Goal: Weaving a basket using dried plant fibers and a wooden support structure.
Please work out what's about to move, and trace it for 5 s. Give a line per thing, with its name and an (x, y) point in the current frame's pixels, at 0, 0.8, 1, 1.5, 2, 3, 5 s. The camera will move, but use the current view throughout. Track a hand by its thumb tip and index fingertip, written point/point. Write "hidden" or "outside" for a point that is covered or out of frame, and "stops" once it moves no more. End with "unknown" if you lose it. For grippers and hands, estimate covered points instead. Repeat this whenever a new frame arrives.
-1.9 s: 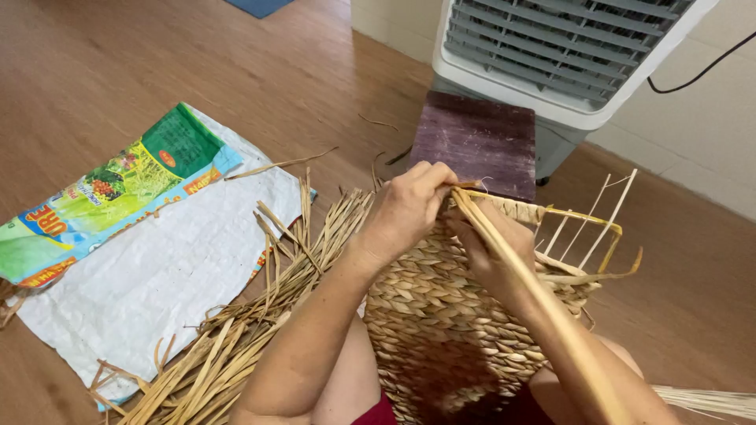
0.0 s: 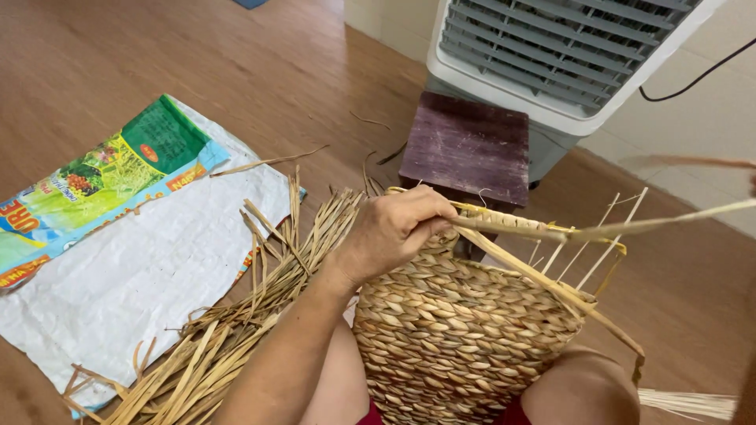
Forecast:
woven fiber basket: (461, 316) (452, 310) (448, 307) (447, 297) (441, 298) (457, 311) (461, 320)
thin dried fiber strand: hidden (501, 270) (519, 261) (493, 266) (414, 232) hidden hidden
left hand: (445, 223)/(451, 214) (425, 237)/(434, 227) (414, 232)/(423, 219) (391, 233)/(404, 222) (389, 243)/(395, 223) (419, 199)/(405, 151) (479, 222)/(463, 204)

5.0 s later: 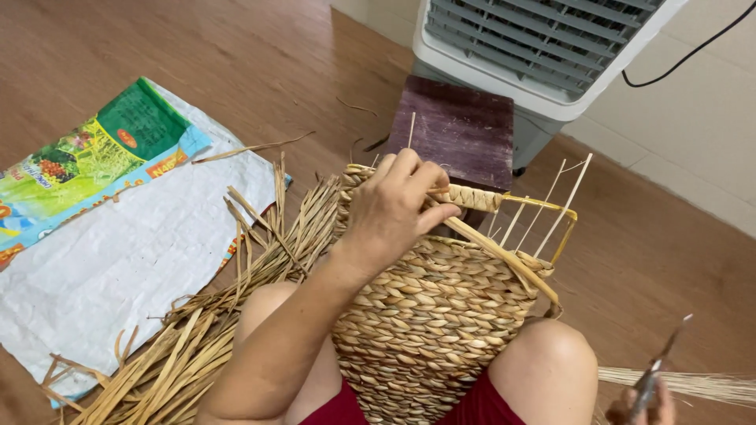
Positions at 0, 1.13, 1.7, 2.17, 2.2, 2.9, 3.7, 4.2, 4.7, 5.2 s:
woven fiber basket: (435, 301) (422, 295) (426, 289) (423, 285) (424, 285) (430, 283) (426, 279) (430, 278) (434, 277) (438, 272)
metal scissors: (652, 375) (642, 209) (486, 161) (481, 149) stops
thin dried fiber strand: hidden hidden hidden hidden hidden (518, 134) (464, 153) (460, 151) (468, 155) (456, 159)
left hand: (453, 205)/(437, 187) (415, 159)/(427, 126) (406, 175)/(422, 163) (397, 180)/(417, 169) (399, 179)/(418, 170) (400, 216)/(410, 185) (407, 235)/(396, 188) (417, 242)/(401, 191) (423, 239)/(401, 189) (430, 250)/(407, 189)
right hand: (639, 391)/(660, 375) (621, 225)/(642, 201) (496, 183)/(503, 162) (476, 171)/(460, 161) (461, 187)/(441, 175) (558, 136)/(550, 140) (466, 141)/(453, 152) (432, 176)/(418, 172) (428, 182)/(411, 177) (431, 196)/(414, 192)

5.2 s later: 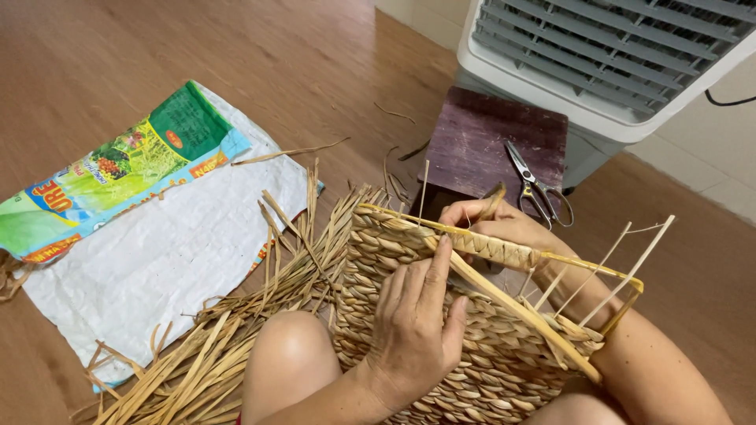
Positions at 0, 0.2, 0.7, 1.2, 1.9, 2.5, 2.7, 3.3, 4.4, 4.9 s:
woven fiber basket: (469, 334) (467, 334) (466, 335) (468, 337) (470, 338) (472, 339) (465, 340) (462, 344) (452, 330) (451, 331)
thin dried fiber strand: (496, 196) (496, 199) (500, 197) (497, 188) (511, 189) (498, 203) (492, 192) (492, 201) hidden (627, 212)
left hand: (461, 304)/(439, 237) (455, 287)/(439, 236) (459, 301)/(436, 239) (463, 312)/(442, 245) (463, 309)/(436, 240) (466, 315)/(438, 242) (453, 300)/(437, 245) (433, 258)/(423, 238) unknown
right hand: (465, 235)/(446, 228) (463, 228)/(448, 228) (456, 224)/(442, 219) (461, 226)/(457, 222) (459, 218)/(446, 218) (452, 235)/(442, 238) (447, 231)/(438, 233) (449, 232)/(443, 233) (694, 154)/(671, 167) (600, 232)/(567, 240)

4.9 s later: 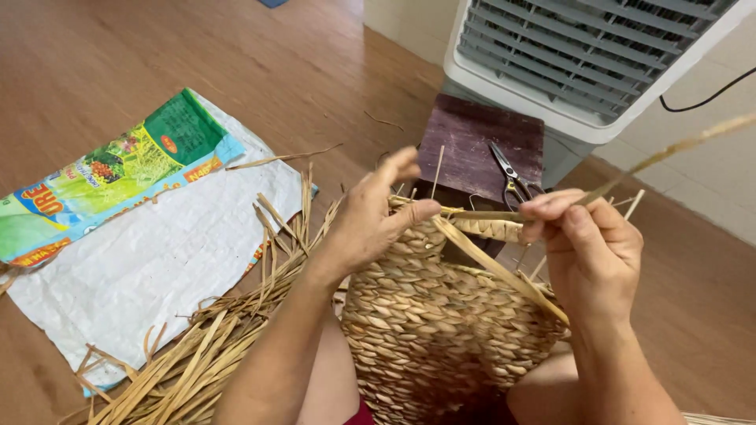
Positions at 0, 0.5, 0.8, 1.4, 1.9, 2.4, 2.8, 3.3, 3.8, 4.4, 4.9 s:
thin dried fiber strand: (597, 195) (598, 237) (599, 257) (506, 237) (482, 225) (472, 221) (469, 224) (530, 247) (495, 246) (433, 209) (395, 187)
left hand: (431, 199)/(418, 156) (427, 192)/(432, 194) (462, 212)/(438, 211) (442, 208)/(432, 212) (441, 208)/(427, 213) (449, 191)/(443, 197) (420, 188)/(438, 192) (435, 215)/(452, 210) (437, 209)/(447, 209) (418, 174)/(433, 155) (388, 189)/(398, 194)
right hand: (575, 212)/(549, 221) (741, 269)/(707, 279) outside (516, 255)/(532, 254) (487, 257)/(499, 258) (486, 235)/(497, 225) (475, 243)/(480, 218) (527, 241)/(497, 228) (502, 255)/(473, 220) (479, 243)/(477, 222) (475, 228)/(477, 218)

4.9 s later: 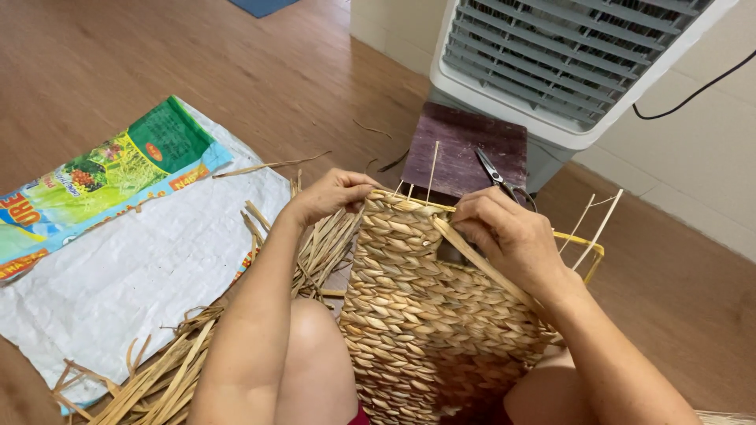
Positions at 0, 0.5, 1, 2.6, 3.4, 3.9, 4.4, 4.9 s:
thin dried fiber strand: (380, 188) (346, 178) (333, 194) hidden hidden hidden hidden hidden
long dried fiber strand: (496, 274) (455, 232) (484, 230) (633, 252) (559, 278) (573, 270) (523, 296) (517, 297)
left hand: (373, 190)/(384, 194) (341, 181)/(345, 148) (456, 222)/(460, 208) (438, 234)/(435, 227) (426, 225)/(429, 222) (384, 169)/(395, 161) (441, 213)/(457, 217) (411, 207)/(454, 218)
right hand: (459, 226)/(461, 216) (460, 245)/(474, 235) (495, 244)/(495, 224) (742, 292)/(724, 281) (497, 208)/(500, 205) (468, 208)/(473, 204) (453, 233)/(457, 221) (451, 230)/(456, 221)

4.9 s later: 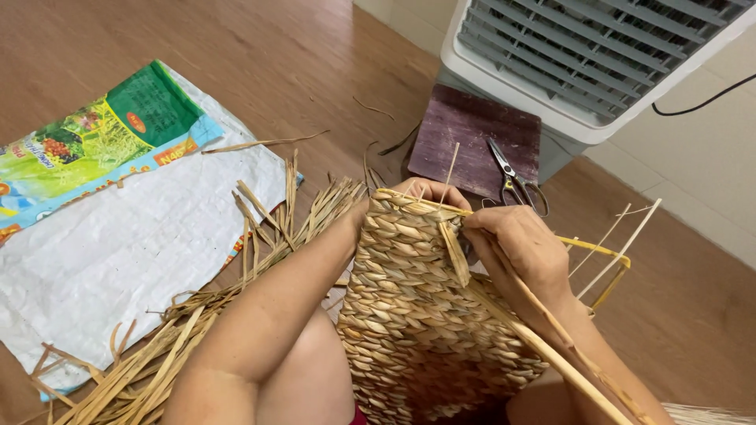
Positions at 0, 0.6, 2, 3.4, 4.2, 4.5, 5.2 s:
long dried fiber strand: (555, 325) (558, 325) (544, 328) (541, 336) (541, 337) (534, 337) (541, 341)
left hand: (423, 201)/(467, 214) (446, 216)/(466, 212) (431, 189)/(466, 217) (440, 213)/(460, 212) (440, 211)/(460, 211) (439, 206)/(462, 212) (447, 211)/(472, 211)
right hand: (466, 231)/(475, 222) (468, 220)/(479, 214) (483, 225)/(492, 218) (469, 237)/(476, 224) stops

